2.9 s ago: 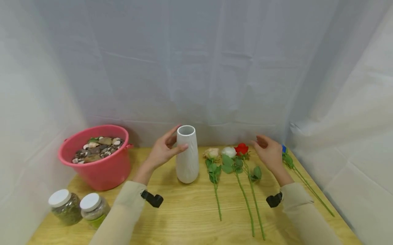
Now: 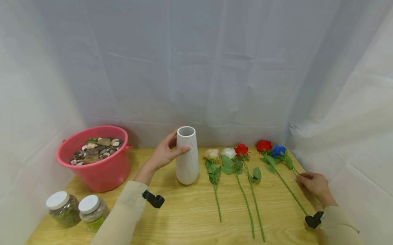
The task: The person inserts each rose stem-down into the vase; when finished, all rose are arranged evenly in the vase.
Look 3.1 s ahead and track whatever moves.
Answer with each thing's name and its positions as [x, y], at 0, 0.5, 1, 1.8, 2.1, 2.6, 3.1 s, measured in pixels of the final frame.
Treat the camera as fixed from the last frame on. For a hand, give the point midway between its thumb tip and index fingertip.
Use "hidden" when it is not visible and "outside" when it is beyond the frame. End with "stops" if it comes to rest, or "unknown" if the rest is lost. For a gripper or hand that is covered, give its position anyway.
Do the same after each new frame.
blue rose: [289, 162] [289, 162] [290, 157] [284, 134] [281, 131] [276, 119] [264, 102]
right hand: [292, 173] [292, 174] [291, 169] [277, 149] [268, 144] [256, 132] [240, 115]

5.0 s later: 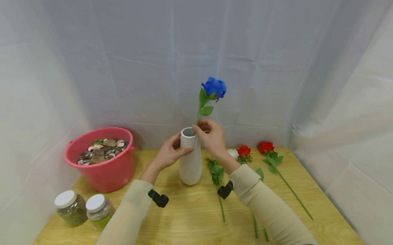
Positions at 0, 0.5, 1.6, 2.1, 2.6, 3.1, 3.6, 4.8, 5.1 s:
blue rose: [201, 111] [197, 125] [194, 128] stops
right hand: [190, 125] [189, 129] [217, 132] [240, 139] [260, 146] [273, 158] [279, 169] [279, 177] [277, 178]

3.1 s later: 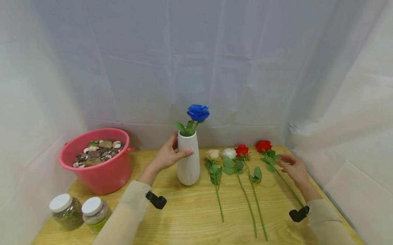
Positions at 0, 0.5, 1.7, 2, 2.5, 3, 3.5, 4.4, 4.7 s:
red rose: [273, 167] [273, 167] [274, 166] [274, 166] [276, 164] [269, 148] [265, 134] [259, 110] [257, 103]
right hand: [271, 157] [277, 167] [277, 176] [275, 177] [270, 175] [261, 160] [251, 147] [236, 117] [232, 111]

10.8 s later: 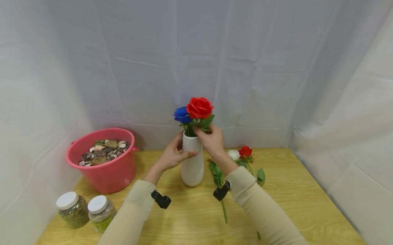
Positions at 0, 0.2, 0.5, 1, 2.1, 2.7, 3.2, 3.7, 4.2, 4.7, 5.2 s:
red rose: [251, 168] [251, 168] [251, 168] [251, 168] [256, 178] [256, 178] [258, 178] [260, 167] [258, 155] [263, 136] [268, 126]
right hand: [191, 128] [193, 129] [204, 134] [230, 144] [249, 174] [250, 179] [251, 178] [253, 170] [250, 155] [252, 137] [255, 127]

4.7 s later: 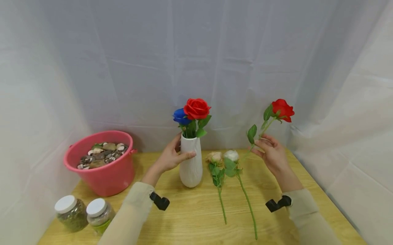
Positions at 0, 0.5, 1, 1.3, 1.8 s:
red rose: [259, 136] [264, 126] [269, 118] [267, 113] [252, 106]
right hand: [250, 138] [253, 128] [254, 119] [249, 115] [233, 111]

